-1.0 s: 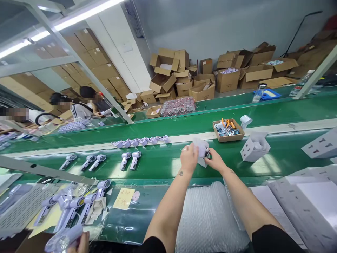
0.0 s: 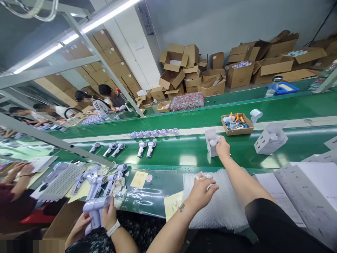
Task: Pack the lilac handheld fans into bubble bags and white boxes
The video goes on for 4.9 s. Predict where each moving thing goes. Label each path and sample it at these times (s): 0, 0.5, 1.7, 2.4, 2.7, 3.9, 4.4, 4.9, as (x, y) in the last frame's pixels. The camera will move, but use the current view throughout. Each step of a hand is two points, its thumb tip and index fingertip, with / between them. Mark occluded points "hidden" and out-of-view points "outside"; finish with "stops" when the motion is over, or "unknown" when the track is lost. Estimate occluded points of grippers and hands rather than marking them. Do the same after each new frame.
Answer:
lilac fan in bubble bag: (213, 142) (220, 147) (220, 147) hidden hidden hidden hidden hidden
white box: (212, 144) (281, 191) stops
clear bubble bag: hidden (244, 187) (236, 209) (218, 244) outside (148, 212) (204, 216) (221, 199)
lilac handheld fan: hidden hidden hidden hidden (159, 225) (171, 210) outside outside
left hand: (218, 187)/(218, 185) (221, 218)/(224, 219) (222, 219)/(224, 211) unknown
right hand: (219, 143)/(218, 137) (247, 202)/(241, 192) (248, 222)/(242, 216) unknown

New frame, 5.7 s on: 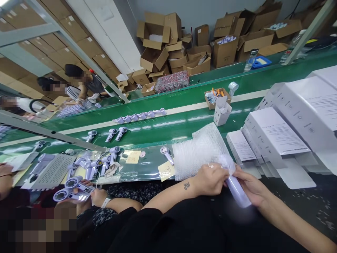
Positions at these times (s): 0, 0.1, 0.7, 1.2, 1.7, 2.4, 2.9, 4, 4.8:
clear bubble bag: (213, 145) (225, 163) (237, 174) (212, 162) (181, 150) (193, 107) (191, 112) (201, 112) (201, 112)
lilac handheld fan: (234, 183) (237, 183) (235, 176) (212, 164) (185, 151) (194, 111) (192, 115) hidden hidden
white box: (241, 146) (241, 146) (241, 146) (241, 146) (223, 142) (197, 119) (193, 115) (201, 114) (201, 114)
lilac handheld fan: (167, 154) (167, 154) (167, 154) (167, 154) (167, 154) (167, 154) (167, 154) (238, 173) (231, 181)
left hand: (223, 174)/(227, 174) (225, 175)/(229, 176) (232, 163)/(230, 164) (207, 158)/(205, 153) (174, 143)/(175, 144) (194, 114)/(193, 112) (194, 120)/(193, 118) (223, 149)/(221, 150) (218, 151)/(218, 150)
right hand: (228, 170)/(228, 166) (232, 171)/(233, 170) (251, 175)/(255, 182) (238, 164)/(244, 163) (225, 152)/(228, 153) (195, 123)/(195, 115) (194, 121)/(196, 114) (236, 165)/(233, 163) (238, 167)/(236, 167)

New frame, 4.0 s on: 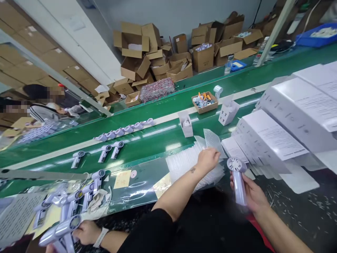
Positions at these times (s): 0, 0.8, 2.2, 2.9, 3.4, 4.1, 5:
lilac handheld fan: (238, 179) (243, 179) (250, 199) (251, 203) (263, 219) (200, 178) (162, 121)
clear bubble bag: (213, 143) (212, 144) (219, 153) (229, 162) (253, 202) (196, 169) (163, 124)
white box: (234, 150) (234, 150) (234, 150) (234, 150) (234, 150) hidden (177, 134)
left hand: (221, 158)/(219, 158) (215, 158)/(214, 156) (228, 184)/(232, 186) (233, 195)/(237, 196) (237, 210)/(236, 179) (186, 165)/(183, 162) (156, 124)/(154, 125)
right hand: (237, 174)/(234, 172) (239, 176)/(237, 175) (239, 180)/(239, 170) (246, 187)/(247, 184) (271, 208)/(265, 210) unknown

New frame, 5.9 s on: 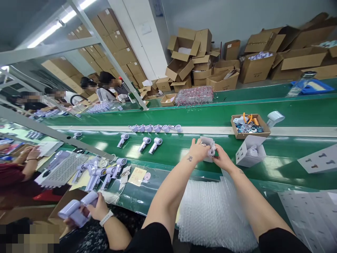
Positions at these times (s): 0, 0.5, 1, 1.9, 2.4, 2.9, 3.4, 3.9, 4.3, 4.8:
clear bubble bag: (210, 149) (201, 145) (202, 145) hidden hidden hidden hidden hidden hidden hidden
white box: (207, 150) (201, 146) (207, 154) stops
clear bubble bag: hidden hidden (236, 194) (242, 201) (240, 222) (240, 252) outside outside outside (162, 218)
lilac handheld fan: hidden hidden hidden hidden hidden hidden (154, 217) (148, 198) (153, 198) outside
left hand: (207, 153)/(208, 150) (210, 167)/(211, 167) (209, 243)/(211, 245) (203, 233)/(208, 210) outside/(235, 235) outside outside outside outside (166, 239)/(170, 233)
right hand: (212, 157)/(210, 146) (206, 149)/(203, 141) (234, 192)/(238, 183) (242, 223)/(242, 219) (256, 239)/(250, 229) (257, 235)/(238, 222) (232, 229)/(230, 219) (154, 201)/(158, 190) (158, 192)/(162, 184) outside

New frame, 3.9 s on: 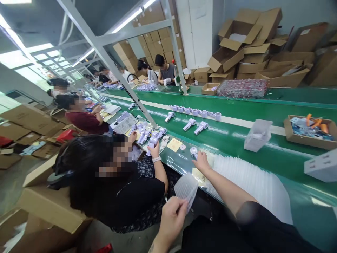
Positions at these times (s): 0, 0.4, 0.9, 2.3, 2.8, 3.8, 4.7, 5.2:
clear bubble bag: (186, 190) (191, 192) (213, 165) (291, 193) (288, 191) (312, 201) (306, 192) (301, 192)
lilac handheld fan: (195, 154) (199, 155) (236, 211) outside outside outside outside outside
left hand: (186, 203)/(188, 208) (183, 197)/(187, 198) (215, 179)/(218, 177) (282, 210)/(281, 213) (295, 205)/(286, 193) (289, 220)/(295, 227) (280, 207)/(294, 209) (322, 244)/(301, 220)
right hand: (194, 161)/(197, 155) (197, 156)/(201, 152) (238, 208)/(230, 194) (316, 237)/(309, 223) outside/(309, 218) (322, 251)/(320, 232) (334, 252)/(328, 240) (335, 249)/(331, 237)

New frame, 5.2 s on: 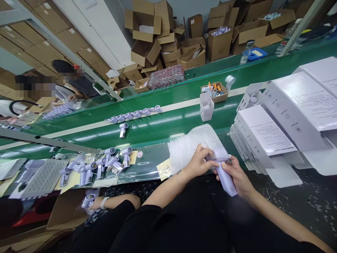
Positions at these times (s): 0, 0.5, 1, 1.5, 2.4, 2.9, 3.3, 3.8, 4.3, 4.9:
clear bubble bag: (205, 141) (212, 146) (212, 144) (231, 163) (215, 185) (166, 154) (165, 126) (177, 108) (188, 110) (189, 111)
lilac handheld fan: (224, 171) (222, 173) (226, 170) (235, 186) (218, 190) (169, 156) (168, 126) (178, 108) (188, 111) hidden
white box: hidden hidden hidden hidden (271, 140) (224, 138) (191, 113) (184, 116) (187, 113) (188, 112)
left hand: (219, 164)/(211, 158) (209, 156)/(207, 158) (210, 163)/(213, 162) (220, 169)/(221, 167) (210, 181)/(206, 165) (156, 142)/(156, 143) (151, 121)/(153, 124) (175, 110)/(172, 109) (188, 114)/(190, 109) (193, 147)/(193, 145)
right hand: (223, 163)/(224, 156) (221, 164)/(223, 161) (222, 162)/(225, 154) (237, 179)/(240, 179) (240, 181)/(245, 170) (233, 163)/(233, 159) (194, 120)/(192, 118) (188, 119)/(186, 113) (191, 117)/(190, 109) (192, 116)/(190, 106)

